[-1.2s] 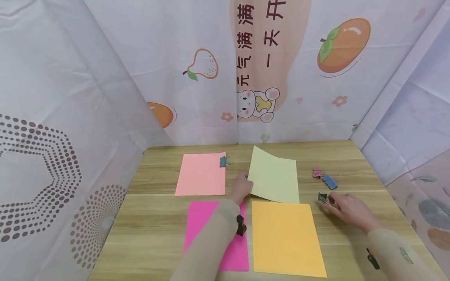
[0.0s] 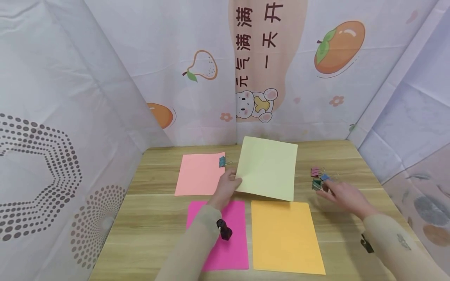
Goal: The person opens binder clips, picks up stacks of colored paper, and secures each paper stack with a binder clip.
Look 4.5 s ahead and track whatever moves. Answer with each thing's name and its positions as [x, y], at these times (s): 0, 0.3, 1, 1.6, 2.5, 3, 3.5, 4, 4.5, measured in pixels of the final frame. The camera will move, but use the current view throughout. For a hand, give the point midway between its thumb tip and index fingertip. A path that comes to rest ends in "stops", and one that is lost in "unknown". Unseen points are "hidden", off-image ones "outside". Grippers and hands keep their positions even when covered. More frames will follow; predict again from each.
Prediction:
pale yellow-green paper stack: [267, 168] [268, 170] [273, 178] [275, 181] [274, 182] [275, 184] [273, 183] [272, 184] [276, 185]
teal binder clip: [317, 184] [316, 181] [314, 177] [313, 175] [314, 175] [312, 175] [310, 175] stops
left hand: [240, 177] [240, 180] [244, 184] stops
right hand: [322, 195] [321, 192] [321, 187] [318, 185] [321, 185] [318, 185] stops

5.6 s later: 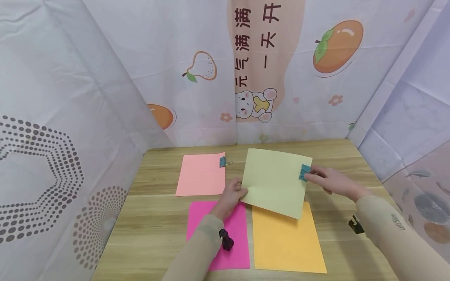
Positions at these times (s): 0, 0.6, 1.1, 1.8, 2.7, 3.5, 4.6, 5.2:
pale yellow-green paper stack: [276, 181] [274, 179] [270, 173] [262, 172] [263, 176] stops
teal binder clip: [305, 173] [303, 169] [294, 166] [282, 163] stops
left hand: [247, 188] [246, 187] [243, 185] [241, 183] [238, 184] [226, 190] [206, 207] [201, 209]
right hand: [310, 180] [307, 171] [310, 167] [312, 174] [314, 179] [321, 181] [322, 184] [324, 185]

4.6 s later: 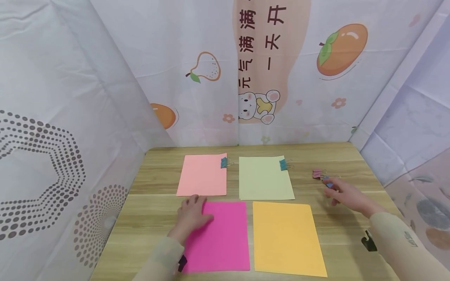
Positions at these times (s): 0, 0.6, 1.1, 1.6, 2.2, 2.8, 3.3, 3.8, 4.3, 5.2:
blue binder clip: [329, 184] [329, 184] [329, 184] [329, 184] [329, 184] [329, 184] [327, 186] [325, 190] [325, 197] [324, 193]
right hand: [324, 187] [326, 188] [331, 186] [338, 182] [341, 182] [340, 183] [336, 184] [336, 192] [334, 195] [331, 192]

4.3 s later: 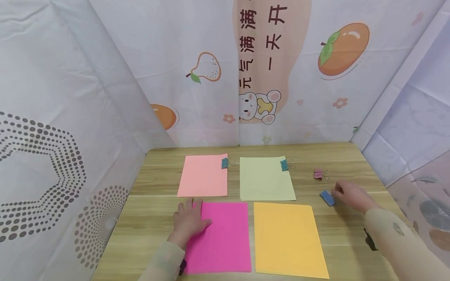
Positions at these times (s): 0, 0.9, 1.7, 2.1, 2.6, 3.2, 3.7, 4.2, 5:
right hand: [336, 196] [333, 193] [339, 195] [342, 199] [342, 205] [337, 207] [338, 205] [342, 203] [334, 200]

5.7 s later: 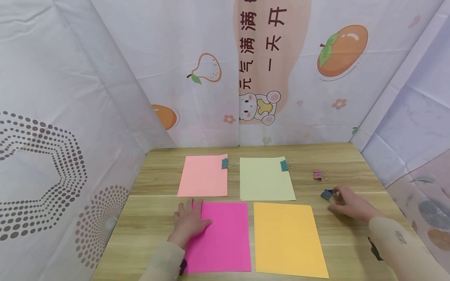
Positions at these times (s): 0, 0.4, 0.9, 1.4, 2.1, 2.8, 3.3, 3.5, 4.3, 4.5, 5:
blue binder clip: [327, 194] [326, 195] [326, 195] [326, 195] [326, 195] [325, 194] [326, 194] [325, 194] [320, 193] [318, 192] [314, 191]
right hand: [332, 202] [331, 204] [330, 207] [330, 207] [328, 207] [328, 207] [329, 206] [330, 206] [325, 204] [323, 203] [319, 201]

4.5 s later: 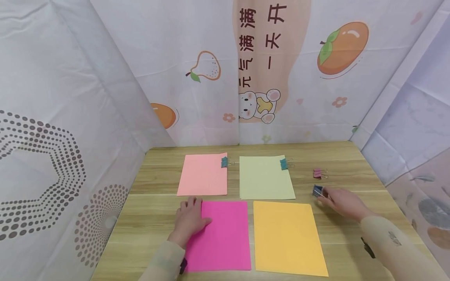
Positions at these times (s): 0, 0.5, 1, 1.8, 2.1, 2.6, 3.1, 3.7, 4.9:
blue binder clip: [318, 190] [314, 190] [307, 189] [304, 189] [303, 189] [296, 190] [281, 190] [272, 191] [259, 196]
magenta paper stack: [218, 235] [219, 235] [219, 234] [223, 239] [224, 239] [224, 225] [225, 217] stops
left hand: [203, 211] [204, 216] [204, 216] [197, 215] [199, 212] [201, 198] [201, 191] stops
right hand: [323, 202] [319, 200] [313, 199] [310, 200] [309, 200] [301, 199] [288, 200] [280, 202] [267, 204]

